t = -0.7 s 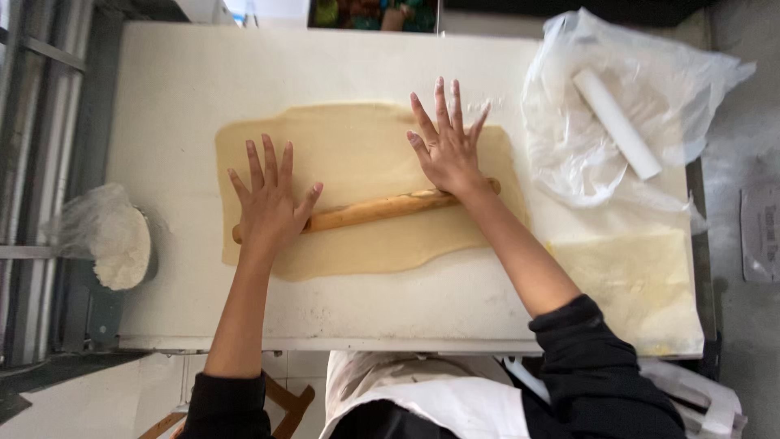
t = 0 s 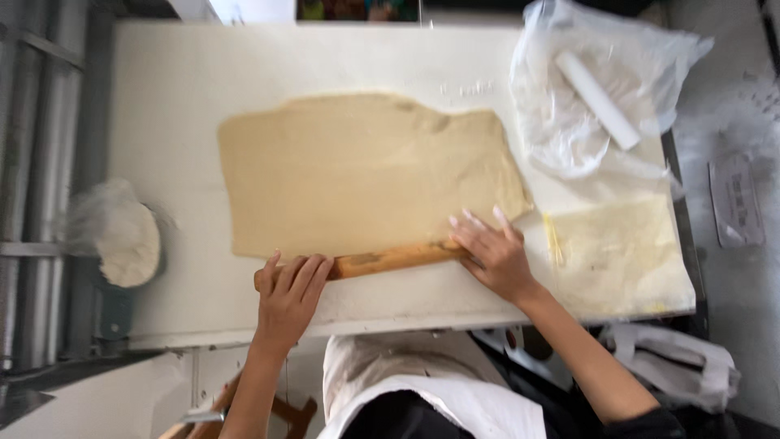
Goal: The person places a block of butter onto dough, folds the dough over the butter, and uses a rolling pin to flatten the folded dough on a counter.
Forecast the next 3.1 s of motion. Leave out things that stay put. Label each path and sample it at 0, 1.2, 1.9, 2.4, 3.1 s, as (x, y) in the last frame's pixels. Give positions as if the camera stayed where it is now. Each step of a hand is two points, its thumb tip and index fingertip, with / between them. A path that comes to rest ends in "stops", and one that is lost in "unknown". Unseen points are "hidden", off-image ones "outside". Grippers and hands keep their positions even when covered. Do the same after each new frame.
wooden rolling pin: (380, 261) (400, 129) (396, 115) (394, 84) (410, 194)
sheet of pale yellow dough: (369, 178) (379, 169) (371, 156) (377, 163) (383, 175)
left hand: (321, 273)/(325, 255) (379, 144)/(373, 82) (381, 133)/(367, 76) (380, 65)/(347, 9) (382, 166)/(357, 116)
right hand: (459, 260)/(453, 235) (461, 89)/(472, 57) (444, 113)/(457, 77) (450, 34)/(456, 11) (474, 115)/(484, 73)

